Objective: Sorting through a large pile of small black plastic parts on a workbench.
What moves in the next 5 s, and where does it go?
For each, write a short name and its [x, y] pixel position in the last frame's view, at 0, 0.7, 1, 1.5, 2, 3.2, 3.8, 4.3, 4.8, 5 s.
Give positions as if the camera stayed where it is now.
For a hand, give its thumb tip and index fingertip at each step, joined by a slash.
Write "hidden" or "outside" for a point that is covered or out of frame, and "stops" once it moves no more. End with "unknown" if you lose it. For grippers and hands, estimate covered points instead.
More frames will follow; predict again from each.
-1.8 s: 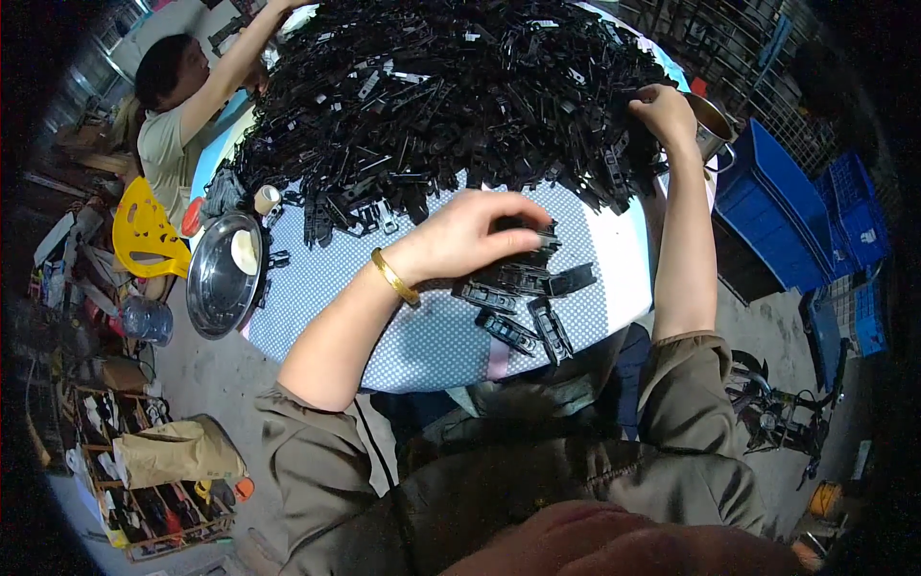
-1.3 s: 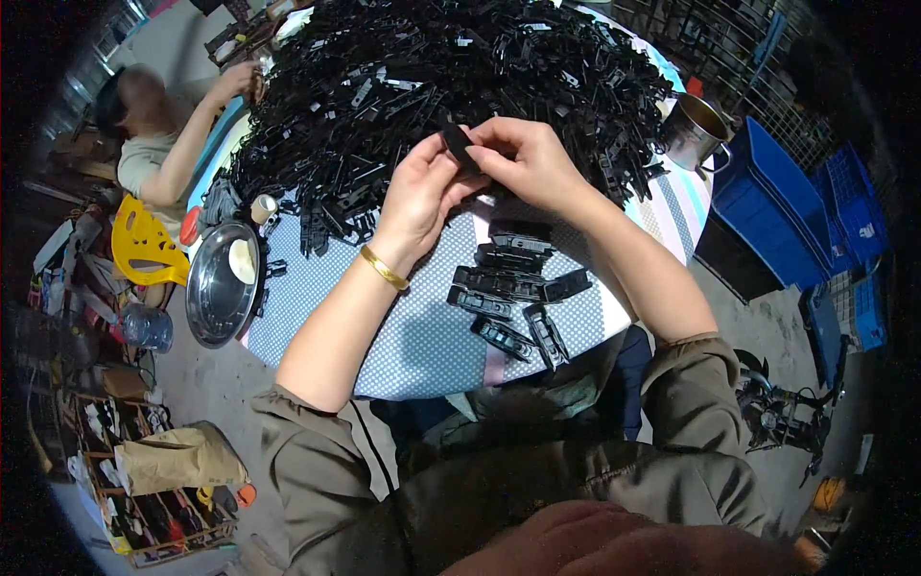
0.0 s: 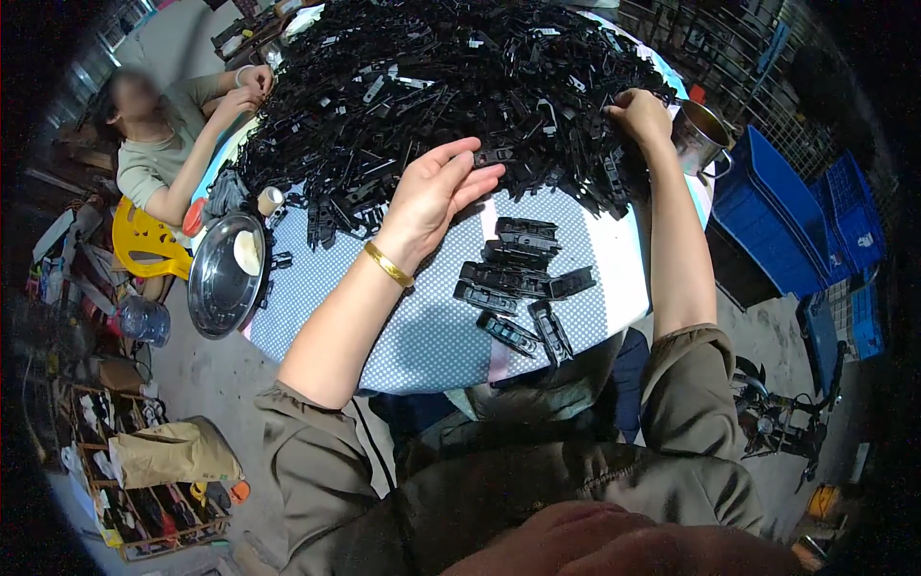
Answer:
black plastic clip: [492, 156] [483, 154] [475, 161] [478, 144] [508, 179] [482, 155] [480, 146] [476, 146] [530, 204] [523, 248]
left hand: [468, 154]/[477, 145] [459, 152]/[473, 145] [460, 151]/[475, 143] [453, 140]/[465, 128] [491, 169]/[496, 159] [471, 151]/[470, 140] [452, 145]/[459, 131] [472, 149]/[467, 122] [524, 212]/[535, 181] [534, 262]/[548, 244]
right hand: [608, 107]/[620, 105] [530, 134]/[525, 121] [506, 165]/[496, 155] [521, 121]/[513, 88] [593, 96]/[609, 101] [506, 167]/[490, 141] [509, 157]/[493, 132] [495, 150]/[481, 125] [593, 82]/[605, 80] [610, 105]/[622, 99]

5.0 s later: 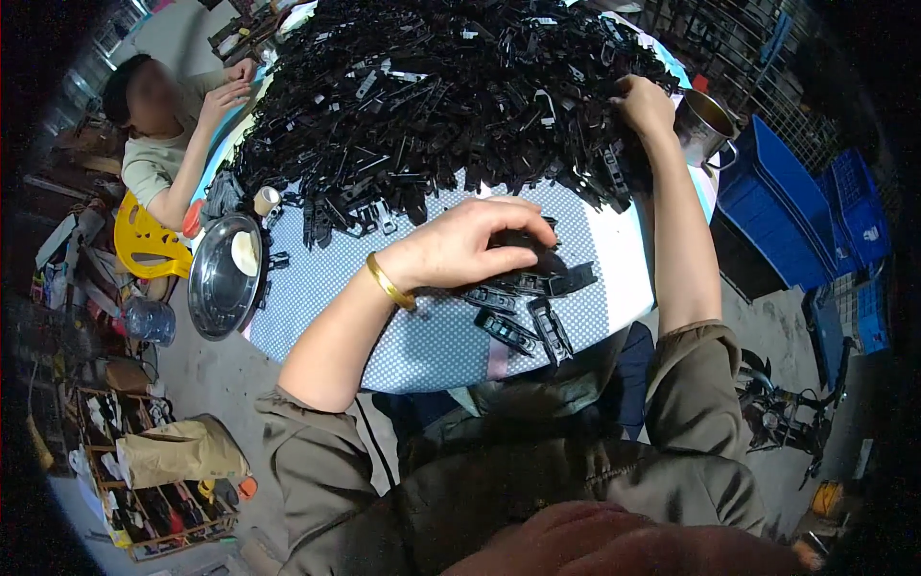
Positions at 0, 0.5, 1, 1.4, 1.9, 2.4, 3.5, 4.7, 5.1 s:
black plastic clip: hidden [453, 140] [505, 146] [495, 149] [475, 157] [480, 159] [477, 145] [493, 163] [491, 158]
left hand: [532, 260]/[546, 241] [467, 140]/[481, 123] [485, 154]/[489, 136] [473, 148]/[485, 141] [459, 142]/[481, 142] [463, 145]/[483, 147] [467, 145]/[474, 123] [461, 155]/[475, 146] [461, 151]/[476, 143]
right hand: [610, 96]/[623, 89] [476, 147]/[469, 127] [610, 84]/[620, 66] [598, 68]/[592, 50] [519, 145]/[500, 141] [513, 147]/[499, 145] [491, 158]/[480, 139] [575, 100]/[576, 80] [539, 124]/[527, 101]

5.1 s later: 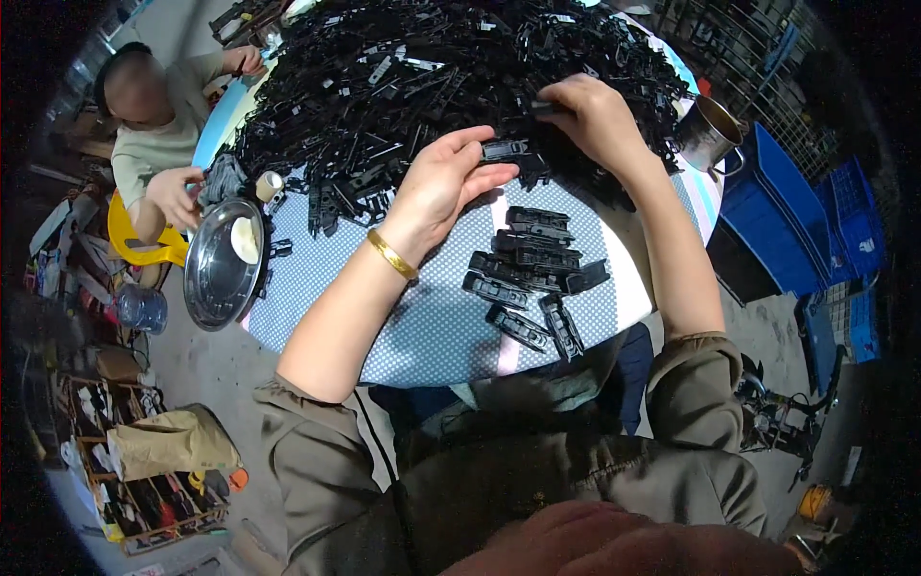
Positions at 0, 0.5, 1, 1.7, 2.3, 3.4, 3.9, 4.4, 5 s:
black plastic clip: [505, 150] [489, 153] [499, 142] [494, 134] [542, 242] hidden hidden hidden hidden
black plastic clip: hidden hidden hidden hidden [627, 159] [512, 136] [509, 157] [528, 161] [482, 137]
left hand: [475, 142]/[490, 135] [474, 137]/[496, 137] [470, 133]/[487, 128] [490, 136]/[487, 101] [552, 259]/[569, 233] [500, 147]/[502, 131] [519, 161]/[520, 144] [517, 166]/[521, 155] [467, 129]/[475, 127]
right hand: [553, 118]/[542, 95] [509, 164]/[487, 130] [511, 153]/[493, 114] [516, 145]/[498, 120] [626, 175]/[635, 143] [529, 5]/outside [477, 3]/outside [546, 58]/[541, 45] [513, 146]/[494, 131]

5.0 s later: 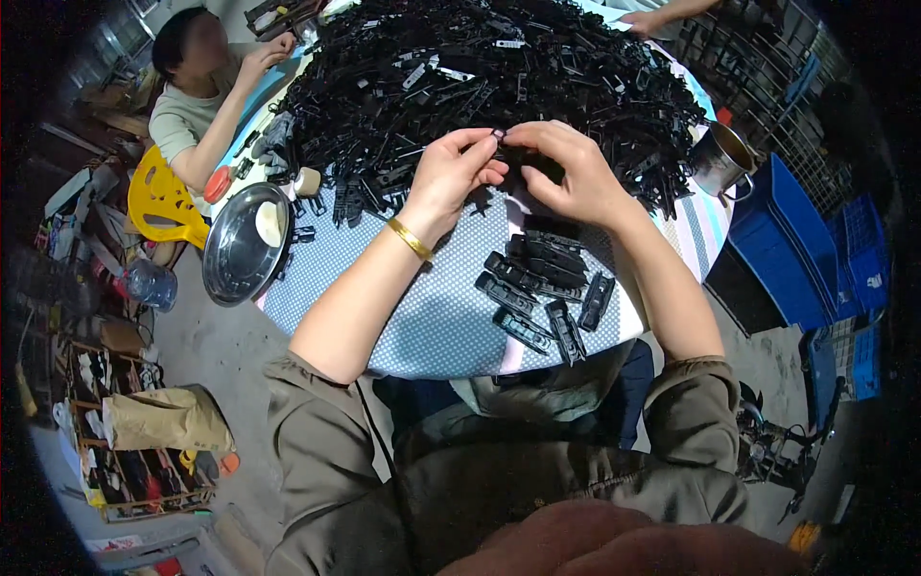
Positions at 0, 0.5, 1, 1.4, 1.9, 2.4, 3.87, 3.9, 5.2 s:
left hand: [493, 138]/[501, 137] [510, 155]/[518, 138] [493, 139]/[503, 124] [489, 140]/[501, 128] [501, 146]/[500, 125] [485, 135]/[488, 122] [499, 149]/[512, 138] [498, 148]/[512, 140] [510, 145]/[509, 117]
right hand: [535, 158]/[518, 142] [538, 162]/[519, 135] [535, 142]/[534, 120] [531, 153]/[533, 128] [522, 159]/[529, 133] [613, 104]/[616, 98] [537, 165]/[537, 153] [536, 162]/[536, 150] [532, 144]/[515, 127]

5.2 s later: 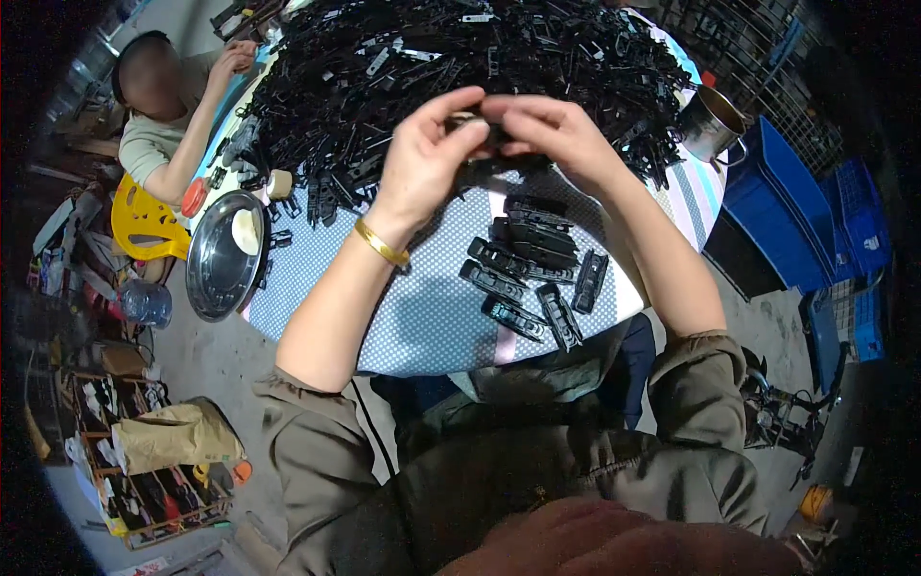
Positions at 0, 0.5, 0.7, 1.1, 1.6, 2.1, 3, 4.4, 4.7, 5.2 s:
black plastic clip: [482, 130] [493, 129] [515, 148] [544, 221] hidden hidden hidden hidden hidden hidden
black plastic clip: hidden hidden hidden [609, 98] [497, 147] [501, 132] [495, 141] [512, 147] [500, 144] [507, 141]
black plastic clip lever: hidden hidden hidden hidden hidden hidden hidden [536, 100] [526, 109] [516, 123]
left hand: [481, 124]/[479, 95] [482, 123]/[487, 94] [499, 147]/[508, 109] [540, 231]/[557, 212] [489, 139]/[489, 129] [468, 127]/[486, 117] [481, 135]/[490, 117] [483, 136]/[499, 130] [478, 133]/[495, 126] [482, 129]/[503, 123]
right hand: [505, 120]/[486, 104] [514, 139]/[498, 114] [560, 92]/[537, 81] [611, 109]/[604, 85] [497, 161]/[485, 119] [577, 77]/[571, 50] [500, 128]/[501, 116] [531, 98]/[525, 84] [517, 113]/[507, 94] [511, 129]/[498, 113]

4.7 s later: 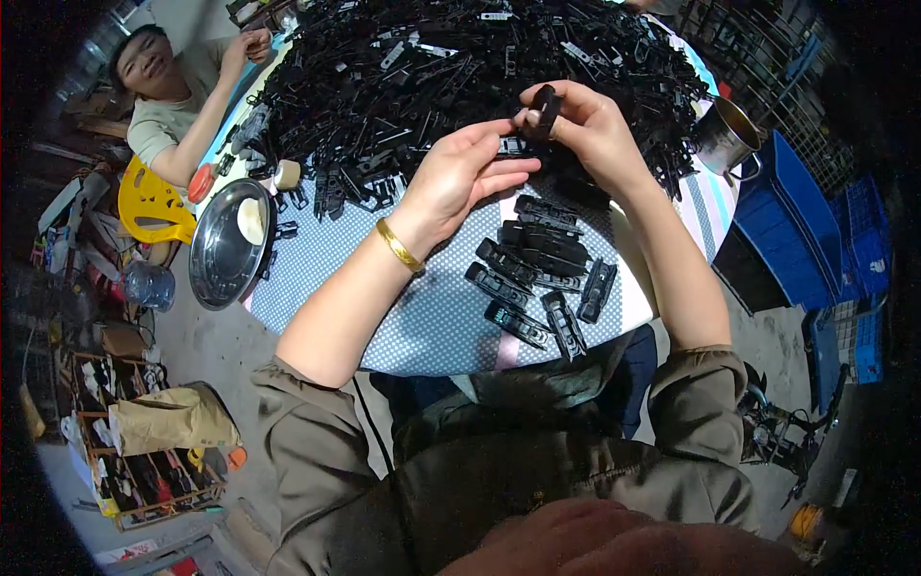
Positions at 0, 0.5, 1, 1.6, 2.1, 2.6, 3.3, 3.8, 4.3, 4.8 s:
black plastic clip: [515, 145] [522, 143] [505, 136] [541, 208] hidden hidden hidden hidden hidden hidden
black plastic clip lever: [544, 111] [532, 125] hidden hidden hidden hidden hidden hidden hidden hidden
bunch of assembled black clips: [540, 274] [540, 274] [540, 274] [542, 276] [560, 327] [590, 336] hidden hidden hidden hidden
left hand: [493, 133]/[511, 127] [497, 129]/[519, 124] [500, 127]/[503, 104] [534, 216]/[542, 181] [523, 359]/[576, 265] [556, 405]/[608, 372] [577, 429]/[604, 401] [597, 309]/[611, 281] [559, 237]/[574, 220] [492, 233]/[495, 211]
right hand: [534, 115]/[525, 95] [527, 131]/[515, 114] [528, 140]/[509, 122] [566, 212]/[569, 177] [556, 346]/[583, 251] [576, 396]/[615, 339] [677, 270]/[684, 247] [648, 136]/[659, 143] [561, 158]/[573, 146] [673, 120]/[672, 118]

